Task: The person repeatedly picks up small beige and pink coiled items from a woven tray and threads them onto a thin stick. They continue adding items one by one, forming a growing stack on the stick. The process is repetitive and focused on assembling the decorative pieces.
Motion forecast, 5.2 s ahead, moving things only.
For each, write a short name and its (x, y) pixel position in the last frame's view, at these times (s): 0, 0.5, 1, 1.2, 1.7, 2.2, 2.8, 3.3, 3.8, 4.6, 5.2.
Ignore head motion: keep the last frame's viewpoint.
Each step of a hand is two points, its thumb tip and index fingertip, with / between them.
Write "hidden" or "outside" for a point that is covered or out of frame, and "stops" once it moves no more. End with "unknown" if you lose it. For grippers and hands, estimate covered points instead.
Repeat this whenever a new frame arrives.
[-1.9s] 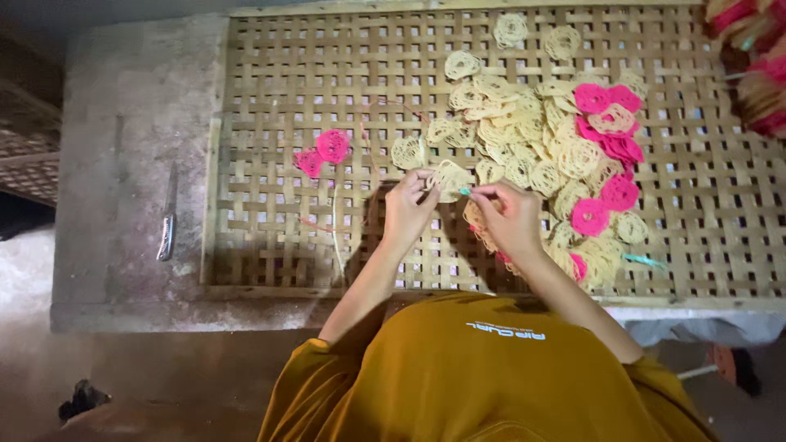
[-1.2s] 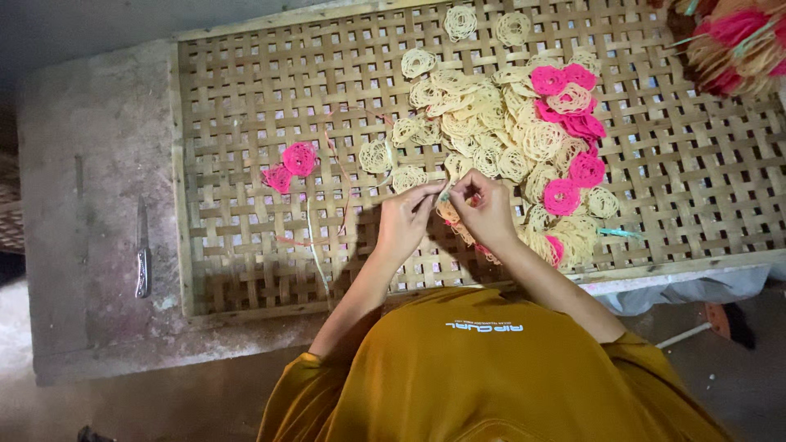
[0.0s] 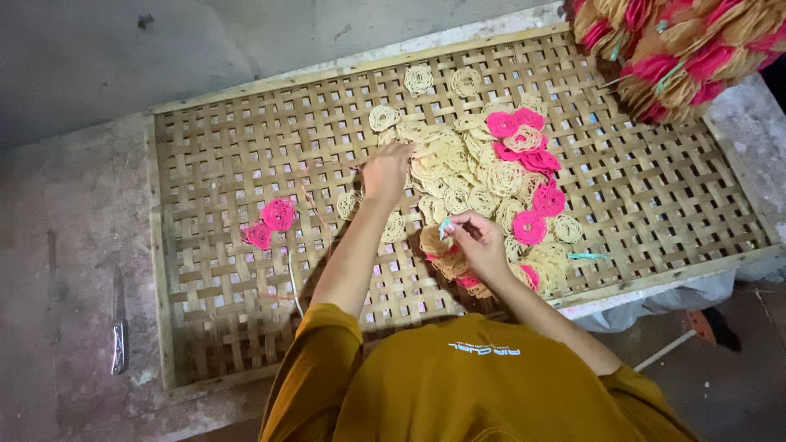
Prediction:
beige coil: hidden (408, 203) (415, 211) (414, 214) (421, 216) (431, 224) (433, 238) (441, 230) hidden hidden hidden
beige coil: hidden hidden hidden hidden hidden hidden hidden hidden (430, 153) (433, 217) (440, 236)
left hand: (407, 153)/(412, 144) (396, 203)/(396, 203) (412, 218)/(407, 218) (408, 218)/(405, 218) (412, 225)/(415, 210) (422, 227)/(426, 220) (428, 217)/(428, 210) (431, 155)/(436, 151) (425, 157)/(426, 150) (422, 220)/(426, 210) (441, 208)/(444, 198)
right hand: (450, 227)/(446, 226) (423, 212)/(423, 209) (421, 217)/(427, 215) (422, 219)/(423, 216) (431, 219)/(426, 210) (436, 225)/(433, 210) (444, 224)/(441, 212) (457, 214)/(455, 209) (449, 210)/(446, 207) (439, 210)/(450, 205) (448, 213)/(448, 205)

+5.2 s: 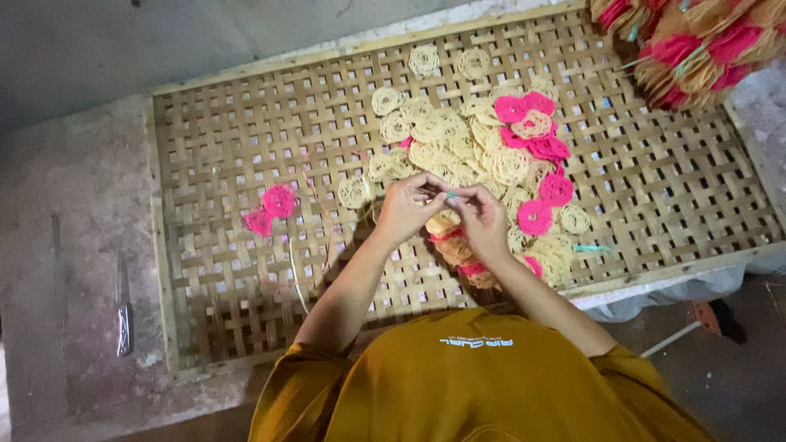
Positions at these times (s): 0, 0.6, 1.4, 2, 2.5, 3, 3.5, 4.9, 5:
beige coil: hidden (422, 134) (414, 196) (432, 208) (438, 223) (437, 222) hidden hidden hidden
beige coil: hidden hidden (417, 146) (417, 146) (417, 146) (415, 151) (425, 195) (437, 221) (437, 221)
beige coil: (387, 101) (387, 101) (387, 101) (387, 101) (387, 101) (387, 101) (387, 101) (399, 116) (404, 133)
left hand: (444, 194)/(447, 184) (428, 145)/(424, 131) (413, 194)/(420, 183) (419, 208)/(424, 198) (445, 196)/(451, 181) (396, 159)/(403, 146) (415, 207)/(414, 199) (393, 116)/(390, 109) (396, 143)/(393, 127)
right hand: (451, 199)/(451, 191) (454, 209)/(452, 208) (431, 196)/(433, 194) (438, 209)/(433, 203) (452, 203)/(451, 197) (449, 203)/(448, 201) (433, 199)/(434, 199) (445, 206)/(440, 202) (442, 198)/(438, 195)

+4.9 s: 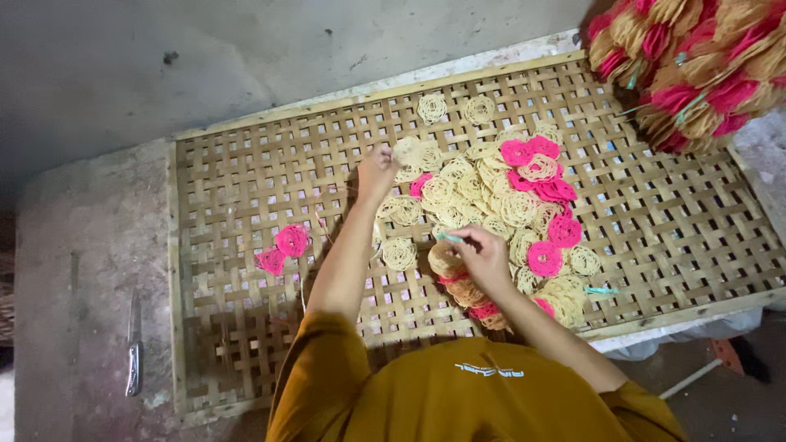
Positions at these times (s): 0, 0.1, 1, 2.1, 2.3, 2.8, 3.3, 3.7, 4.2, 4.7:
beige coil: (408, 156) (412, 172) (432, 241) (442, 256) hidden hidden hidden hidden hidden hidden
beige coil: (404, 168) (404, 168) (404, 168) (412, 198) (418, 222) (431, 234) (436, 240) (441, 261) (444, 259) hidden
beige coil: (538, 168) (538, 168) (538, 168) (538, 168) (538, 168) (538, 168) (538, 168) (538, 168) (538, 168) (553, 208)
left hand: (401, 155)/(399, 149) (404, 180)/(402, 166) (422, 241)/(430, 232) (401, 196)/(412, 193) (408, 225)/(419, 218) (415, 246)/(425, 226) (427, 244)/(431, 236) (432, 238)/(430, 233) (466, 201)/(473, 189) (532, 198)/(544, 188)
right hand: (452, 242)/(447, 238) (450, 234)/(446, 231) (439, 241)/(444, 239) (444, 236)/(438, 234) (436, 233)/(434, 231) (438, 235)/(443, 241) (444, 239)/(445, 240) (459, 234)/(454, 216) (451, 262)/(444, 263) (451, 288)/(445, 289)

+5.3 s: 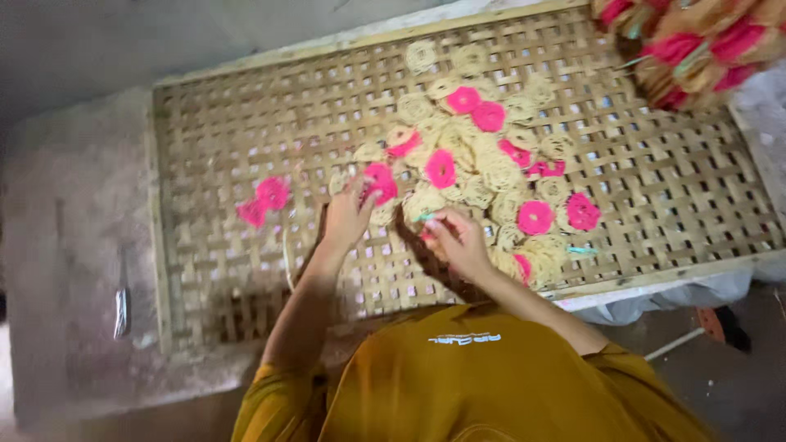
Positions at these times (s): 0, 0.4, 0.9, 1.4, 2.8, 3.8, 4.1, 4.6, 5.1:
green string with stacked beige and pink coils: (481, 265) (477, 258) (476, 259) (480, 260) (476, 253) (478, 252) (476, 249) (489, 271) (479, 259)
pink coil: (379, 184) (385, 201) (398, 200) (406, 196) (402, 215) (402, 211) (407, 217) (439, 224) (419, 237)
left hand: (378, 193)/(373, 179) (371, 195)/(381, 180) (389, 209)/(394, 185) (397, 198)/(406, 188) (372, 205)/(375, 200) (372, 203)/(377, 195) (392, 213)/(397, 202) (436, 172)/(441, 151) (442, 206)/(459, 162)
right hand: (432, 224)/(428, 224) (405, 204)/(406, 200) (406, 212)/(405, 205) (430, 187)/(429, 173) (450, 240)/(429, 227) (435, 240)/(415, 214) (407, 220)/(405, 191) (449, 217)/(446, 213) (429, 258)/(424, 259)

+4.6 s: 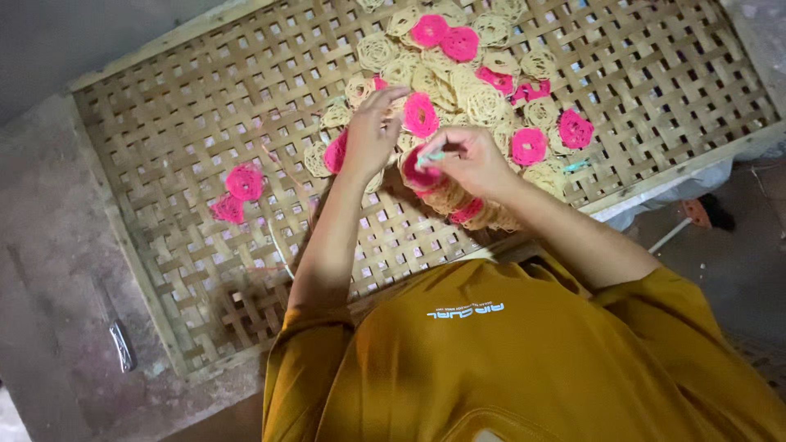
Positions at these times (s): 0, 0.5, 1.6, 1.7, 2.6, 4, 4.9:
green string with stacked beige and pink coils: (481, 206) (468, 198) (465, 196) (461, 194) (462, 196) (464, 191) (464, 185)
pink coil: (420, 171) (403, 189) (391, 184) (386, 183) hidden hidden hidden
pink coil: (419, 115) (419, 115) (368, 160) (360, 164) (360, 187) hidden hidden
left hand: (404, 116)/(405, 91) (418, 152)/(426, 100) (359, 167)/(356, 153) (359, 170)/(353, 153) (383, 185)/(374, 170) (345, 194)/(335, 172) (300, 185)/(280, 159)
right hand: (429, 161)/(424, 157) (418, 209)/(413, 210) (393, 161)/(393, 155) (385, 159)/(384, 152) (372, 160)/(375, 158) (377, 201)/(378, 194) (372, 173)/(363, 168)

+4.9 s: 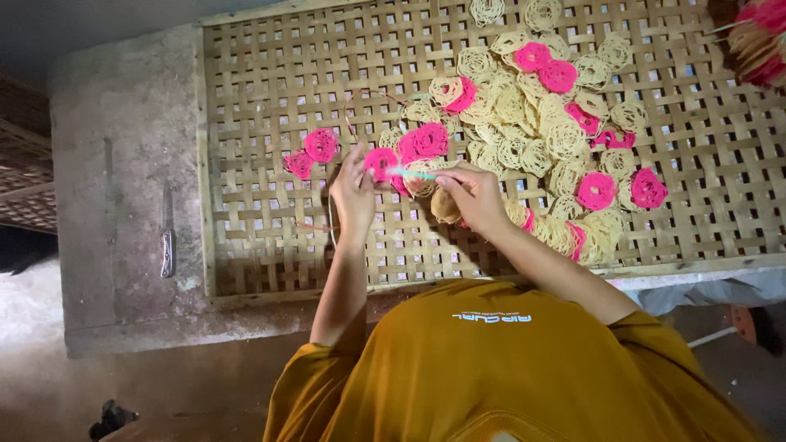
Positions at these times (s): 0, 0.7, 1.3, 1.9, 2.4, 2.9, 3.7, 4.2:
green string with stacked beige and pink coils: (526, 221) (525, 222) (517, 234) (499, 248) (499, 246) (496, 244) (499, 242) (537, 231)
left hand: (370, 174)/(360, 145) (419, 189)/(413, 176) (405, 199)/(411, 195) (387, 224)/(385, 217) (390, 222)/(392, 215) (385, 212)/(392, 207) (373, 211)/(379, 198) (385, 213)/(390, 205)
right hand: (440, 183)/(433, 176) (430, 176)/(440, 177) (428, 196)/(429, 195) (408, 229)/(405, 216) (410, 226)/(407, 211) (598, 228)/(590, 218) (585, 252)/(579, 241) (700, 261)/(693, 256)

